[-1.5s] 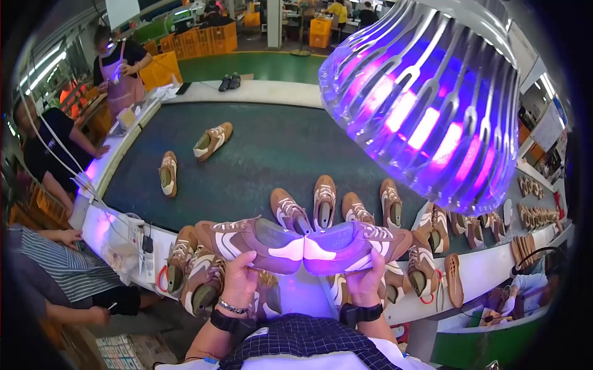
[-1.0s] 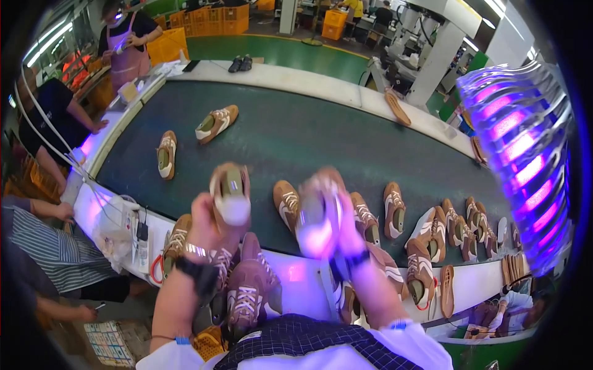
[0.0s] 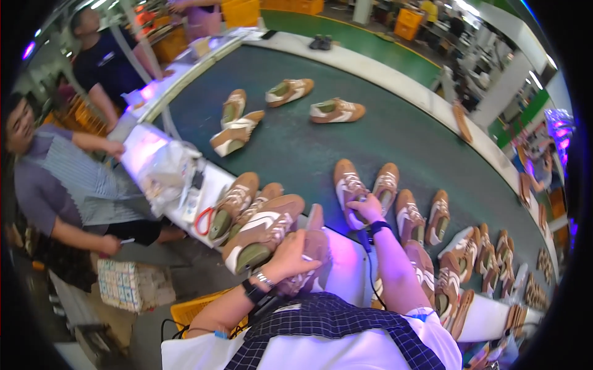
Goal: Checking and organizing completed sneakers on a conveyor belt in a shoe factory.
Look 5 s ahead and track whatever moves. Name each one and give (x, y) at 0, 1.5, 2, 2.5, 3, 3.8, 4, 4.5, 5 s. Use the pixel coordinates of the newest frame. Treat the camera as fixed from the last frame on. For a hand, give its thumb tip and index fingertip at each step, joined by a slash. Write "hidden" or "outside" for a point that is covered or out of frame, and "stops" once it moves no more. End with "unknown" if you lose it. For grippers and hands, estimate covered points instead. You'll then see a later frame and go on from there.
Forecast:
brown sneaker with white stripes: (350, 191) (310, 239) (342, 241) (340, 239) (323, 237) (381, 243) (373, 245) (345, 231) (345, 241)
brown sneaker with white stripes: (385, 187) (380, 190) (416, 234) (399, 250) (398, 246) (405, 248) (394, 251) (399, 239) (398, 249)
left hand: (319, 263)/(305, 238) (300, 229)/(322, 222) (320, 229)/(357, 242) (332, 240)/(357, 252) (300, 250)/(324, 252) (368, 266)/(371, 241) (364, 268)/(366, 240) (331, 242)/(350, 219) (331, 238)/(344, 229)
right hand: (350, 205)/(364, 198) (379, 197)/(378, 196) (430, 277)/(414, 241) (416, 287)/(411, 254) (420, 293)/(413, 256) (422, 277)/(406, 253) (412, 275)/(396, 254) (421, 266)/(398, 242) (417, 266)/(403, 242)

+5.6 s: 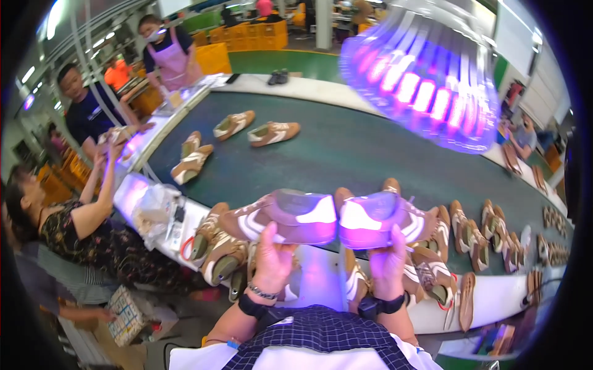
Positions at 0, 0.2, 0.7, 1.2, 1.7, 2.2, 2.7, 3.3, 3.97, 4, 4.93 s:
brown sneaker with white stripes: (281, 218) (285, 221) (287, 222) (287, 223) (291, 225) (284, 240) (294, 255) (317, 255) (322, 235) (322, 234) (293, 232)
brown sneaker with white stripes: (387, 220) (387, 227) (388, 228) (388, 232) (394, 239) (369, 246) (360, 290) stops
brown sneaker with white stripes: (434, 276) (434, 276) (434, 276) (434, 276) (434, 276) (434, 276) (434, 276) (427, 277) (440, 254) (435, 251) (390, 246)
left hand: (271, 224)/(280, 215) (276, 226)/(285, 215) (279, 226)/(289, 217) (281, 228)/(288, 218) (285, 231)/(290, 219) (268, 241)/(281, 225) (280, 259)/(295, 242) (303, 259)/(319, 242) (310, 236)/(319, 223) (309, 234)/(317, 221) (283, 235)/(292, 224)
right hand: (397, 227)/(387, 215) (396, 232)/(387, 219) (395, 233)/(386, 221) (393, 236)/(384, 225) (392, 245)/(392, 231) (378, 251)/(367, 242) (379, 279)/(385, 272) (436, 285)/(437, 281) (454, 259)/(448, 249) (448, 257)/(442, 246) (401, 250)/(392, 239)

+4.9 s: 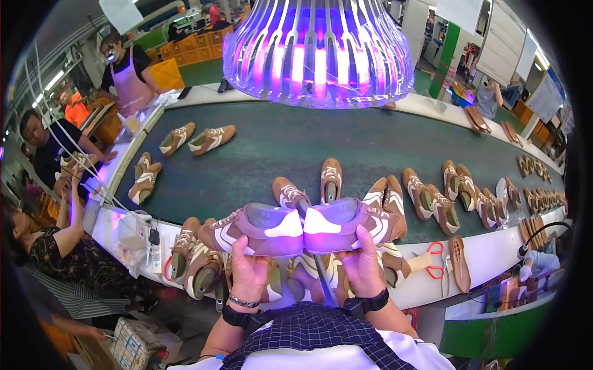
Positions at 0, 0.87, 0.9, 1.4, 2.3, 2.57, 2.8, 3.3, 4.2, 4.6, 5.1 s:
brown sneaker with white stripes: (252, 231) (253, 232) (254, 230) (256, 231) (251, 231) (250, 230) (271, 244) (220, 188) (194, 167) stops
brown sneaker with white stripes: (354, 227) (359, 230) (359, 229) (359, 230) (365, 232) (366, 228) (344, 241) (275, 170) (239, 143) stops
brown sneaker with white stripes: (290, 195) (290, 195) (290, 195) (290, 195) (290, 195) (290, 195) (290, 195) (290, 195) (273, 199) (235, 224) (239, 249)
brown sneaker with white stripes: (331, 180) (331, 180) (331, 180) (331, 180) (331, 180) (331, 180) (331, 180) (331, 180) (331, 180) (331, 180) (310, 178)
left hand: (242, 236)/(251, 224) (249, 238)/(255, 226) (248, 237)/(254, 225) (250, 236)/(255, 225) (250, 238)/(253, 224) (248, 240)/(249, 224) (252, 249)/(266, 237) (199, 188)/(219, 185) (227, 244)/(235, 238) (229, 244)/(245, 233) (225, 263)/(248, 255)
right hand: (361, 228)/(351, 220) (364, 235)/(353, 225) (364, 234)/(353, 224) (365, 234)/(354, 225) (366, 239)/(359, 227) (366, 238)/(363, 224) (366, 239)/(348, 229) (284, 157)/(269, 157) (282, 205)/(287, 201) (286, 198)/(288, 194) (324, 185)/(319, 185)

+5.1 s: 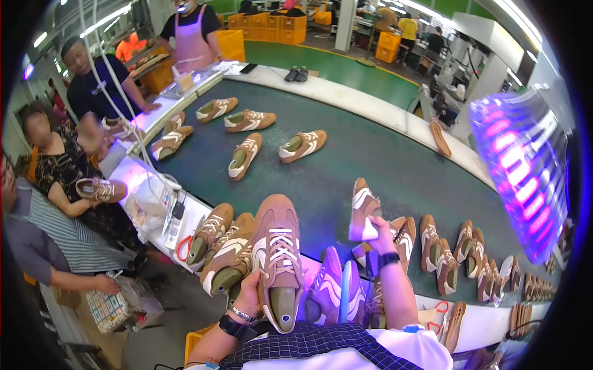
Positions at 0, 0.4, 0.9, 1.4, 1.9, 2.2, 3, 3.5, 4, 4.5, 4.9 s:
brown sneaker with white stripes: (278, 261) (332, 268) (352, 280) (322, 246) (321, 249) (320, 248) (314, 253) (319, 269) (322, 283) (322, 293) (299, 191)
brown sneaker with white stripes: (364, 210) (388, 273) (399, 303) (417, 273) (417, 280) (416, 280) (419, 289) (418, 290) (373, 299) (367, 302) (359, 168)
left hand: (257, 269)/(280, 265) (300, 276)/(342, 278) (344, 275)/(365, 278) (321, 258)/(332, 243) (323, 258)/(328, 247) (323, 257)/(328, 247) (326, 264)/(330, 250) unknown
right hand: (372, 219)/(367, 217) (404, 316)/(398, 285) (417, 315)/(399, 294) (439, 281)/(429, 267) (434, 284)/(423, 274) (431, 285)/(421, 274) (429, 294)/(423, 279) (425, 296)/(425, 280) (398, 303)/(384, 291) (389, 299)/(366, 294) (388, 180)/(373, 175)

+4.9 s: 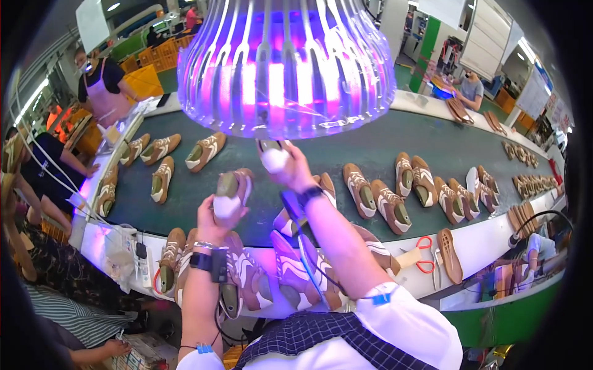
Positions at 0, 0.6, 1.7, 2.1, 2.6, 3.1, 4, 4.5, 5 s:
brown sneaker with white stripes: (232, 194) hidden (170, 193) stops
brown sneaker with white stripes: (273, 153) hidden (249, 144) stops
brown sneaker with white stripes: (327, 189) hidden (270, 251) (273, 271) (268, 264) (278, 244) (270, 246) stops
brown sneaker with white stripes: (377, 248) (377, 248) (377, 248) (378, 248) (392, 251) (377, 230) (367, 232) stops
left hand: (220, 196)/(240, 196) (211, 268)/(224, 263) (239, 254)/(256, 246) (232, 281)/(259, 277) (248, 266)/(262, 255) (251, 244)/(260, 229) (256, 246)/(260, 236) unknown
right hand: (296, 151)/(282, 153) (281, 204)/(303, 198) (307, 230)/(301, 214) (373, 248)/(373, 240) (394, 255)/(391, 248) (391, 223)/(380, 213) (377, 228)/(367, 220) unknown

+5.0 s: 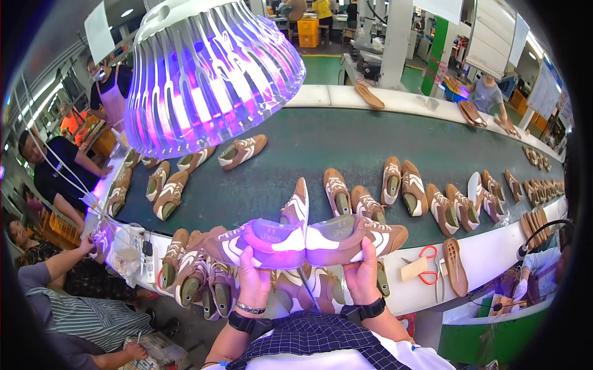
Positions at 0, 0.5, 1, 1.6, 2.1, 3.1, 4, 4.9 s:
brown sneaker with white stripes: (257, 245) (254, 250) (278, 258) (209, 189) stops
brown sneaker with white stripes: (356, 240) (357, 241) (322, 250) (275, 151) stops
brown sneaker with white stripes: (296, 203) (296, 203) (296, 203) (288, 209) (286, 206) (297, 199) (276, 285) (295, 252)
brown sneaker with white stripes: (336, 192) (336, 192) (336, 192) (336, 192) (336, 192) (336, 192) (345, 215) (343, 244)
left hand: (249, 246)/(252, 235) (246, 249)/(250, 237) (259, 250)/(275, 245) (213, 262)/(228, 258) (264, 263)/(269, 258) (260, 257)/(267, 254) (236, 267)/(267, 260) (278, 257)/(292, 248)
right hand: (368, 239)/(359, 229) (370, 242)/(360, 231) (332, 234)/(315, 232) (284, 221)/(300, 213) (276, 222)/(296, 213) (305, 211)/(298, 208) (350, 211)/(342, 204) (364, 226)/(346, 222)

